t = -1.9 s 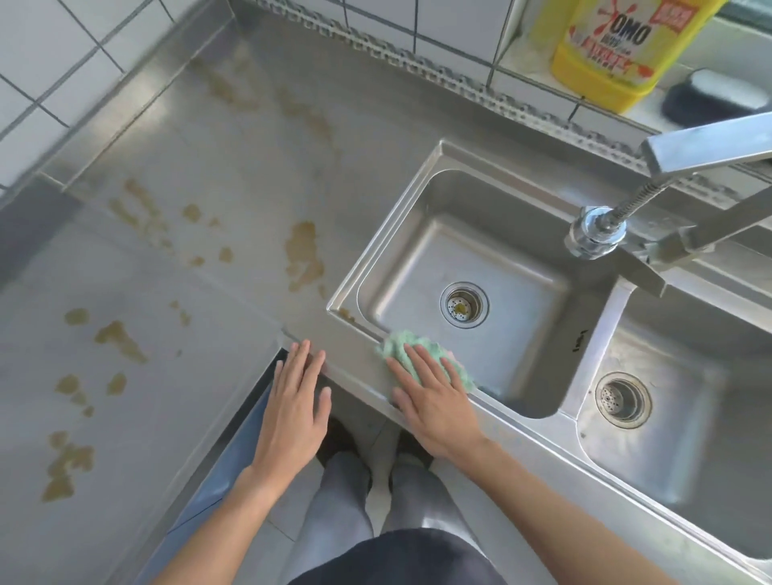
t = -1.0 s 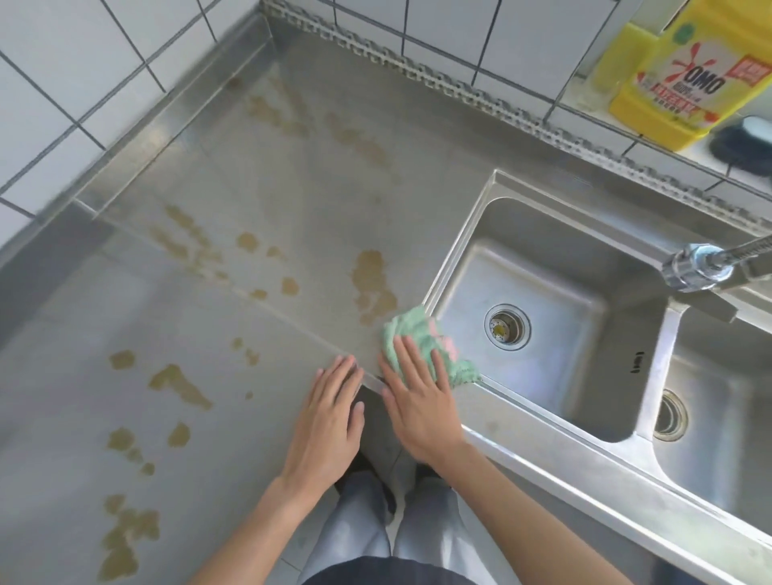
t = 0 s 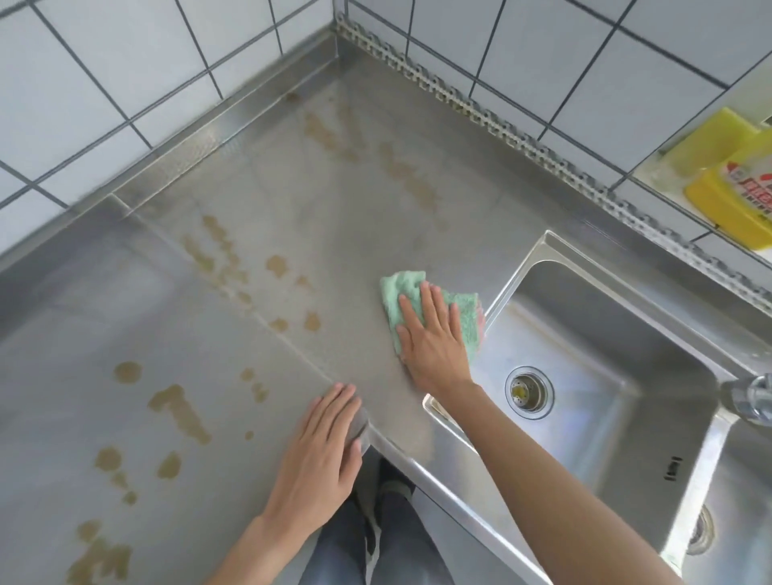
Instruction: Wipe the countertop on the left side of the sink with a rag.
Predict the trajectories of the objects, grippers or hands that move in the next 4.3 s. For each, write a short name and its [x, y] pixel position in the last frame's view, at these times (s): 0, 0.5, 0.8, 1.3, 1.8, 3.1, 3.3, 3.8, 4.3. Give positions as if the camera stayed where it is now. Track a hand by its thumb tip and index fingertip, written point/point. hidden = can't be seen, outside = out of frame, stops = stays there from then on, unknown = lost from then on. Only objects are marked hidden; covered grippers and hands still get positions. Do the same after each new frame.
green and pink rag: [431, 314] [466, 287] [434, 319] [455, 255] [457, 196] [406, 159] [427, 199] [387, 169] [388, 135]
left hand: [354, 439]/[355, 399] [371, 380]/[367, 344] [378, 348]/[372, 317] [384, 263]/[375, 237] [363, 224]/[343, 201] [360, 222]/[346, 200] [361, 221]/[347, 200] [286, 172]/[265, 155] [304, 178]/[264, 149]
right hand: [403, 325]/[403, 296] [439, 304]/[440, 275] [413, 347]/[404, 317] [422, 266]/[422, 242] [424, 193]/[429, 174] [376, 162]/[376, 144] [407, 217]/[399, 197] [350, 173]/[354, 153] [353, 135]/[360, 117]

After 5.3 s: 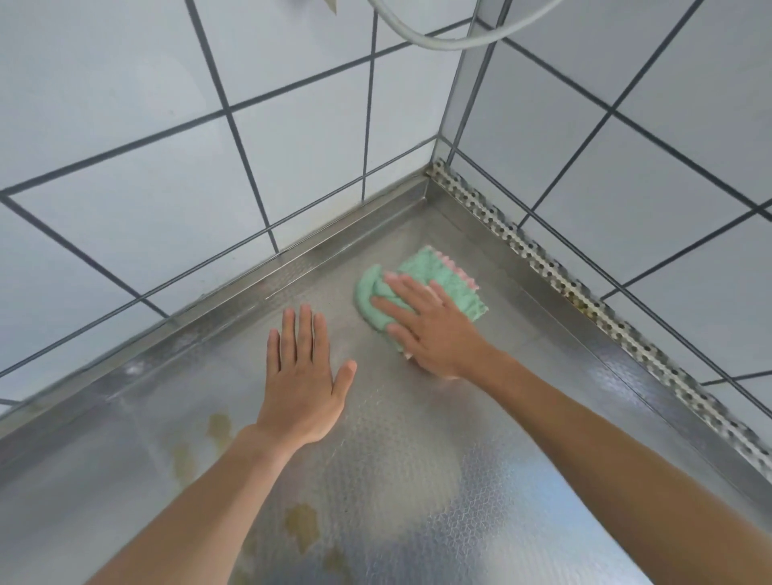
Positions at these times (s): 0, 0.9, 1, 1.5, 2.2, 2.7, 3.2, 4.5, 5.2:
green and pink rag: [419, 296] [547, 404] [509, 430] [600, 524] [567, 559] outside outside outside outside
left hand: [346, 358]/[310, 312] [343, 357]/[312, 313] [352, 367]/[332, 329] outside outside outside outside outside outside
right hand: [392, 322]/[376, 296] [487, 406]/[492, 371] [455, 455]/[452, 413] [538, 543]/[537, 492] outside/[494, 540] outside outside outside outside

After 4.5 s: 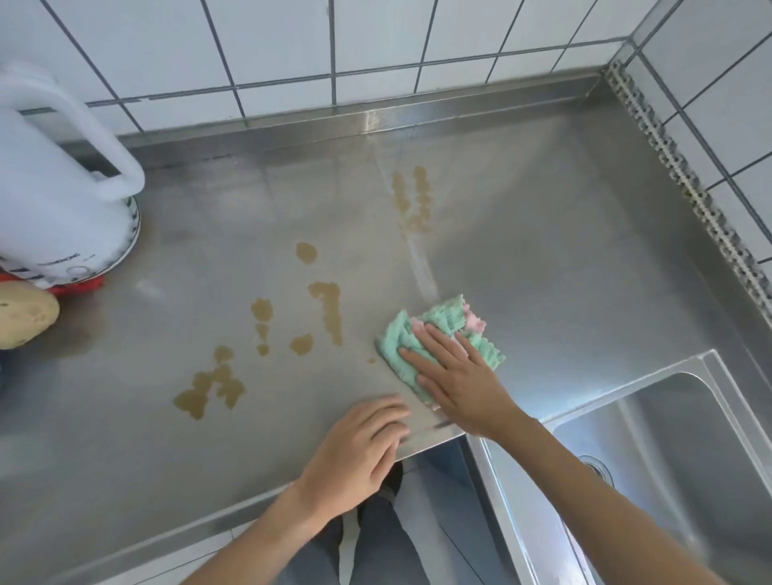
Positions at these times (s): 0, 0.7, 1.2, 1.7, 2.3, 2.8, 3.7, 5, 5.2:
green and pink rag: [439, 345] [469, 345] [484, 332] [468, 276] [433, 231] [411, 183] [476, 348] [359, 366] [381, 272]
left hand: [395, 434]/[404, 431] [333, 441]/[337, 417] [393, 385]/[398, 359] [420, 327]/[413, 295] [418, 330]/[411, 300] [419, 329]/[412, 299] [362, 435]/[372, 413] [257, 480]/[271, 449] [256, 481]/[271, 449]
right hand: [423, 375]/[405, 348] [452, 370]/[436, 338] [469, 364]/[450, 337] [450, 303]/[433, 280] [418, 258]/[401, 240] [385, 194]/[380, 172] [460, 383]/[444, 351] [347, 410]/[330, 380] [353, 284]/[352, 257]

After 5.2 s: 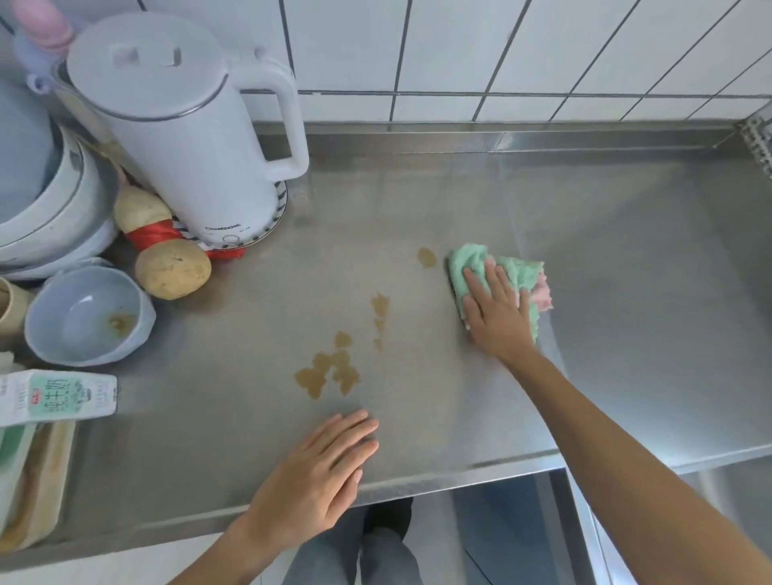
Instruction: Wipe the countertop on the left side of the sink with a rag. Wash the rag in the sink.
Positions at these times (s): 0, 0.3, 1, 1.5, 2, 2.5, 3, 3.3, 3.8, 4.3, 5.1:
green and pink rag: [498, 289] [401, 293] [409, 348] [429, 336] [430, 367] [325, 414] [318, 268] [330, 396] [280, 333] [207, 545] outside
left hand: [358, 468]/[373, 441] [355, 465]/[371, 439] [353, 464]/[372, 437] [282, 463]/[288, 440] [242, 444]/[232, 394] [233, 437]/[231, 397] [176, 447]/[179, 401] [174, 446]/[176, 403] [175, 442]/[179, 401] [123, 523]/[151, 498] outside
right hand: [469, 296]/[468, 269] [376, 316]/[367, 287] [382, 376]/[373, 343] [385, 332]/[395, 303] [396, 383]/[401, 352] [302, 466]/[295, 427] [277, 283]/[282, 256] [314, 446]/[292, 415] [234, 359]/[246, 318] outside/[219, 539] outside

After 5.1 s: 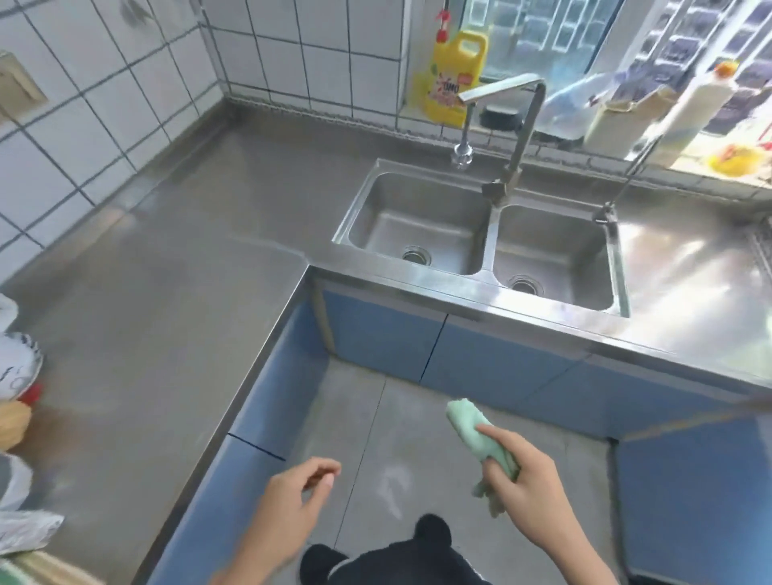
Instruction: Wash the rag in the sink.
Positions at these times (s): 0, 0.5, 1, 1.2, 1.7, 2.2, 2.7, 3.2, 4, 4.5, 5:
green and pink rag: [482, 449] [546, 370] [515, 263] [503, 224] [471, 210] [454, 204] [450, 208] [453, 210] [447, 211] [454, 218] [445, 215]
left hand: [329, 481]/[342, 479] [395, 415]/[412, 407] [385, 279]/[395, 274] [394, 241]/[403, 236] [458, 206]/[451, 206] [442, 192]/[459, 193] [440, 189]/[456, 197] [445, 192]/[463, 198] [439, 194]/[444, 198] [451, 201]/[454, 197] [444, 202]/[445, 198]
right hand: [494, 468]/[476, 436] [558, 387]/[542, 357] [522, 275]/[512, 249] [509, 237]/[502, 210] [478, 195]/[473, 204] [491, 189]/[499, 206] [496, 188]/[497, 200] [484, 192]/[491, 210] [452, 190]/[451, 195] [452, 196]/[455, 195] [446, 192]/[448, 193]

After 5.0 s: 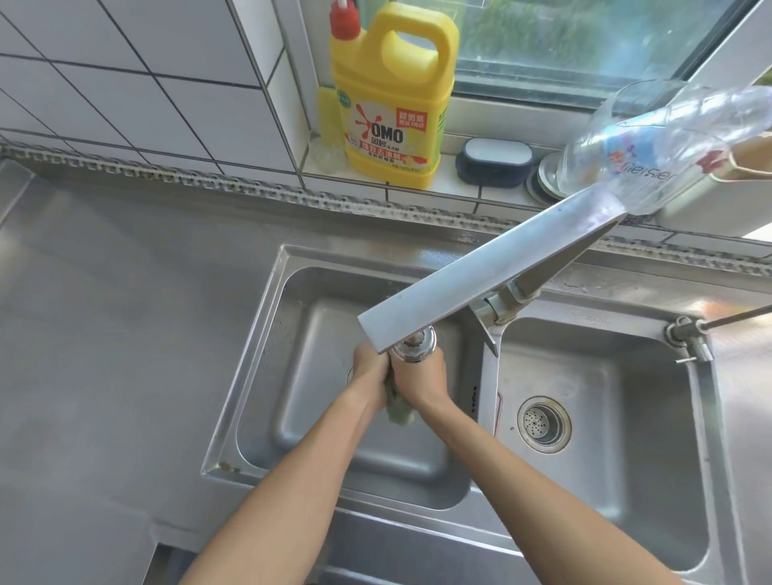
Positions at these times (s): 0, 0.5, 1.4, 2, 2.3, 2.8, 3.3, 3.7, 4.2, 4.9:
green and pink rag: [398, 400] [418, 401] [409, 396] [408, 386] [399, 391] [404, 383] [405, 381] [399, 373] [423, 400] [419, 393]
left hand: [398, 347]/[396, 357] [412, 345]/[415, 353] [410, 338]/[412, 345] [407, 342]/[424, 352] [408, 338]/[424, 353] [388, 373]/[400, 371] [392, 358]/[392, 377] [398, 346]/[396, 361] [424, 350]/[439, 369] [421, 347]/[428, 363]
right hand: [397, 350]/[399, 359] [411, 337]/[418, 348] [411, 349]/[414, 366] [432, 347]/[438, 368] [412, 338]/[401, 367] [416, 334]/[418, 339] [438, 317]/[435, 337] [386, 357]/[398, 378] [420, 332]/[424, 348] [424, 333]/[426, 350]

